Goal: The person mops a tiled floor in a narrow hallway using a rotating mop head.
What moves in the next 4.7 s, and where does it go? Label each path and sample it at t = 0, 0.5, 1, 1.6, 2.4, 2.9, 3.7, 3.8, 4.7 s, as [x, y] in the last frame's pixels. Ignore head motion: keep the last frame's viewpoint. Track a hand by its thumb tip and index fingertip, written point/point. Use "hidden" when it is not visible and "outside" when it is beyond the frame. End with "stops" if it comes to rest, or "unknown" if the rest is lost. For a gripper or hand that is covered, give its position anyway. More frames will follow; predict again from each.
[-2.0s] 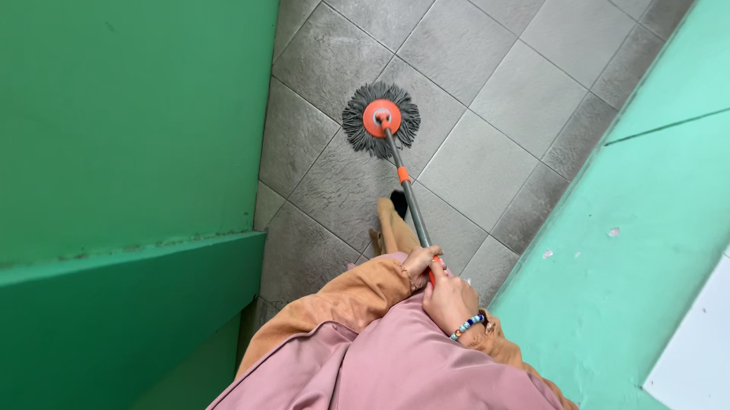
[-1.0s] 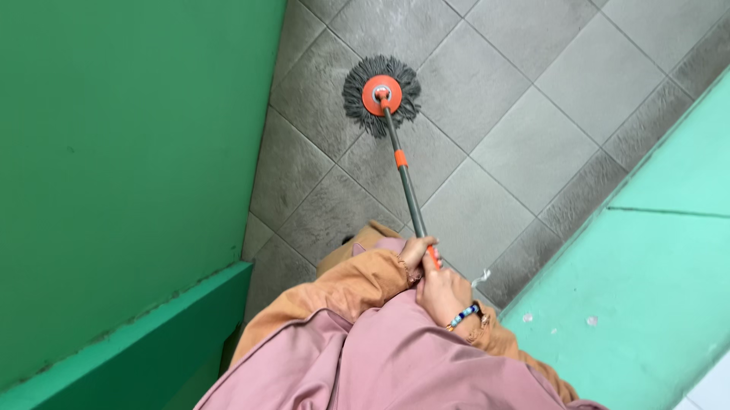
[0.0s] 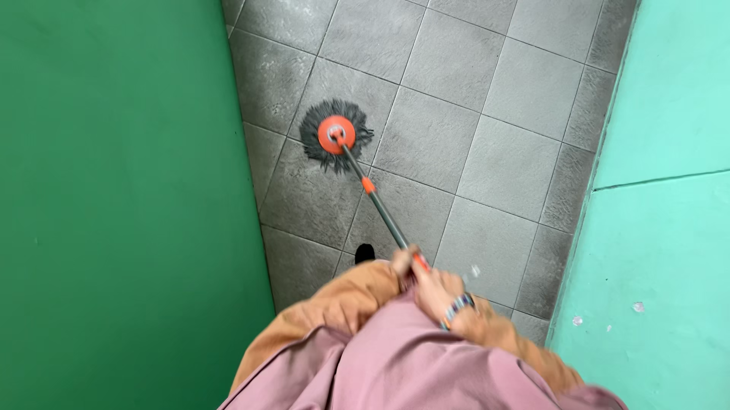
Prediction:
orange and gray spin mop: [367, 184] [348, 157] [364, 218] [376, 274] [319, 181] [340, 213] [347, 253] [359, 277] [373, 316]
left hand: [419, 247]/[422, 256] [388, 225]/[389, 232] [418, 282]/[419, 287] [449, 338]/[449, 341] [373, 240]/[361, 226] [408, 273]/[399, 263] [400, 299]/[395, 290] [415, 321]/[411, 312] [436, 374]/[427, 362]
right hand: [422, 280]/[418, 268] [377, 257]/[377, 240] [417, 327]/[412, 312] [447, 402]/[440, 376] [376, 274]/[367, 255] [411, 321]/[406, 294] [415, 353]/[407, 327] [435, 385]/[426, 356] outside/[446, 407]

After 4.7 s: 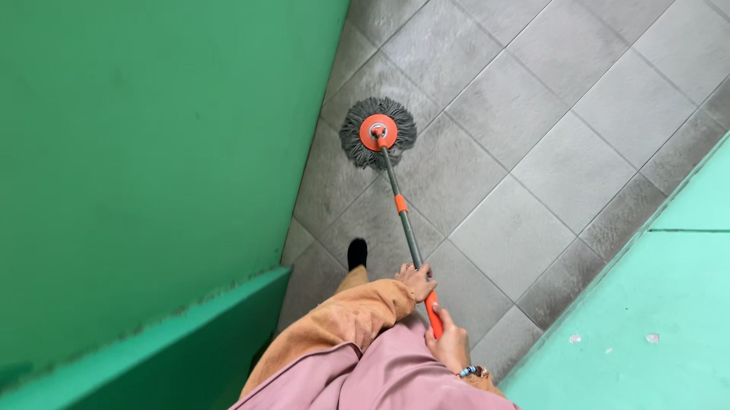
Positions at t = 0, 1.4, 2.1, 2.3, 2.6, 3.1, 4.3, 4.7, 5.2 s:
orange and gray spin mop: [400, 203] [368, 227] [342, 288] [334, 299] [333, 303] [337, 261] [349, 204] [361, 276] [375, 253]
left hand: [434, 284]/[428, 274] [394, 310]/[395, 319] [341, 376]/[336, 376] [332, 389]/[330, 389] [347, 390]/[336, 385] [349, 358]/[336, 346] [321, 332]/[312, 307] [323, 409]/[318, 383] [349, 371]/[340, 357]
right hand: [429, 328]/[435, 304] [371, 314]/[383, 286] [353, 388]/[344, 372] [339, 371]/[336, 366] [307, 377]/[316, 377] [320, 349]/[336, 337] [311, 294]/[313, 297] [315, 361]/[318, 367] [338, 333]/[346, 339]

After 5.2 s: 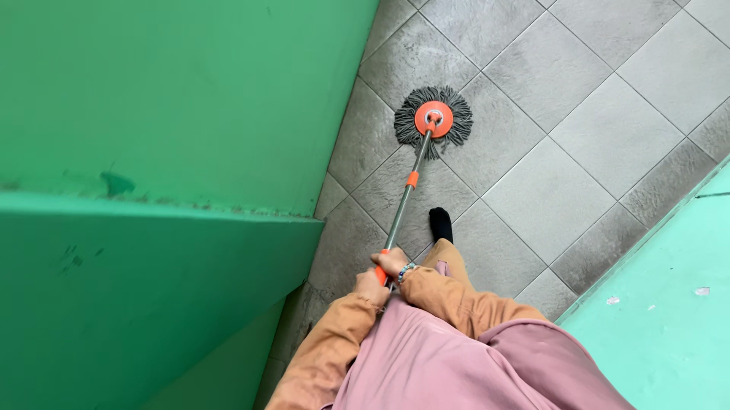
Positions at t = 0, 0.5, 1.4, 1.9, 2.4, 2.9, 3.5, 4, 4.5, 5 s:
orange and gray spin mop: [413, 179] [449, 88] [454, 117] [448, 191] [456, 169] [507, 82] [511, 87] [473, 183] [473, 199] [490, 160]
left hand: [384, 287]/[376, 277] [443, 197]/[427, 184] [433, 231]/[420, 209] [425, 291]/[410, 268] [430, 263]/[417, 243] [497, 173]/[494, 160] [495, 164]/[498, 165] [441, 262]/[431, 245] [438, 279]/[429, 266] [456, 239]/[440, 233]
right hand: [373, 256]/[381, 264] [423, 166]/[430, 173] [423, 191]/[429, 197] [411, 260]/[411, 266] [415, 233]/[416, 241] [476, 136]/[477, 145] [469, 152]/[467, 162] [416, 234]/[416, 244] [424, 246]/[421, 252] [435, 210]/[434, 219]

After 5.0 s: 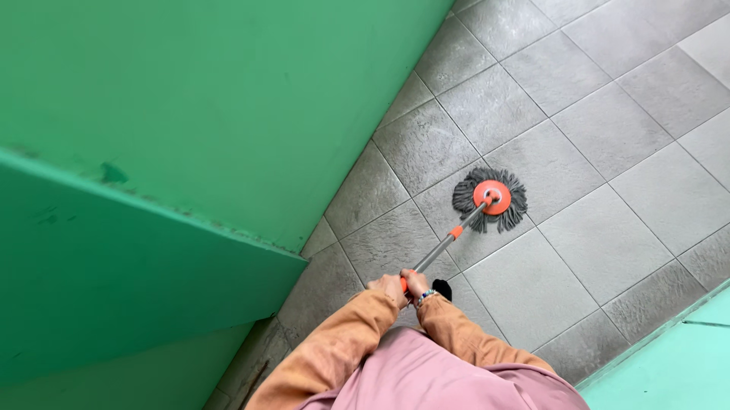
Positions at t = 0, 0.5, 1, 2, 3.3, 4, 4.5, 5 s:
orange and gray spin mop: [456, 231] [517, 179] [521, 192] [461, 282] [573, 201] [522, 303] [549, 306] [634, 273]
left hand: [410, 298]/[398, 289] [479, 252]/[463, 238] [480, 279]/[465, 258] [372, 358]/[374, 328] [504, 262]/[500, 243] [444, 366]/[442, 342] [479, 385]/[470, 360] [575, 352]/[550, 323]
right hand: [399, 267]/[397, 276] [461, 227]/[461, 236] [468, 246]/[470, 252] [381, 316]/[378, 325] [496, 240]/[501, 251] [447, 329]/[448, 331] [476, 339]/[475, 341] [549, 311]/[551, 313]

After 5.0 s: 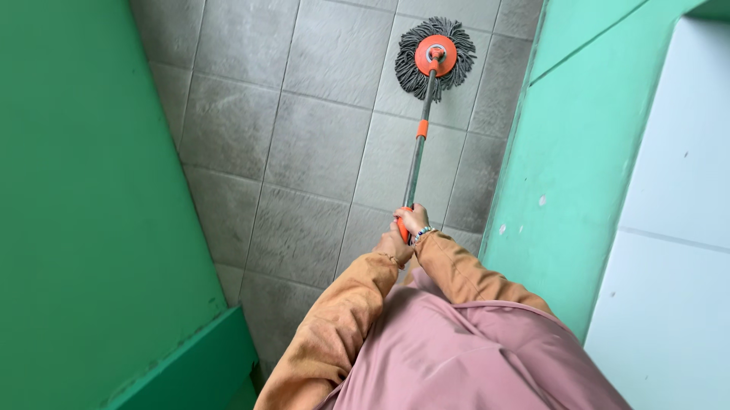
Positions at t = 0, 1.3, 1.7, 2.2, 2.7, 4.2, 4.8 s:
orange and gray spin mop: [423, 129] [435, 197] [429, 244] [482, 159] [503, 84] [398, 264] [445, 365]
left hand: [417, 246]/[394, 229] [385, 301]/[373, 278] [367, 354]/[359, 327] [460, 264]/[444, 250] [481, 191]/[463, 176] [427, 371]/[421, 361] [494, 398]/[496, 403]
right hand: [396, 211]/[401, 209] [382, 257]/[384, 259] [370, 308]/[372, 310] [441, 237]/[444, 242] [460, 162]/[465, 169] [422, 346]/[426, 332] outside

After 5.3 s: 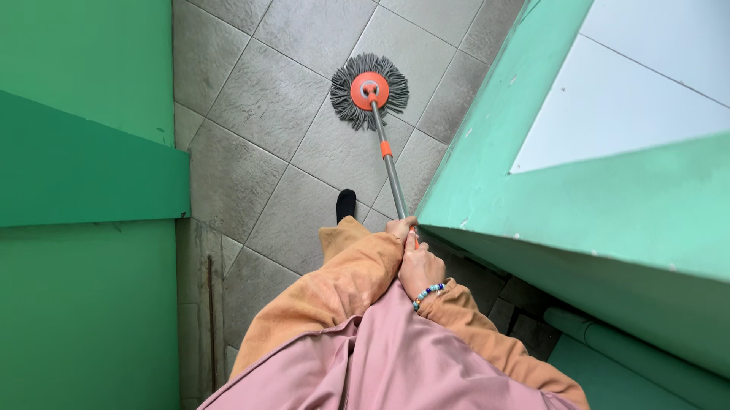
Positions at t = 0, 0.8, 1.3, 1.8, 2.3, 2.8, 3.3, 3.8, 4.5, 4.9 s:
orange and gray spin mop: [386, 148] [359, 47] [355, 116] [376, 217] [411, 181] [436, 77] [433, 117] [416, 209] [423, 185] [442, 117]
left hand: [415, 221]/[414, 227] [383, 131]/[377, 142] [381, 194]/[377, 199] [403, 302]/[395, 306] [412, 270]/[403, 267] [417, 162]/[412, 164] [417, 205]/[413, 208] [412, 291]/[404, 286] [407, 274]/[403, 269] [417, 202]/[412, 202]
right hand: [409, 255]/[413, 232] [372, 146]/[378, 126] [365, 216]/[372, 197] [383, 341]/[392, 316] [387, 301]/[405, 274] [396, 173]/[396, 175] [396, 221]/[399, 220] [385, 318]/[403, 299] [386, 298]/[405, 276] [395, 224]/[397, 226]

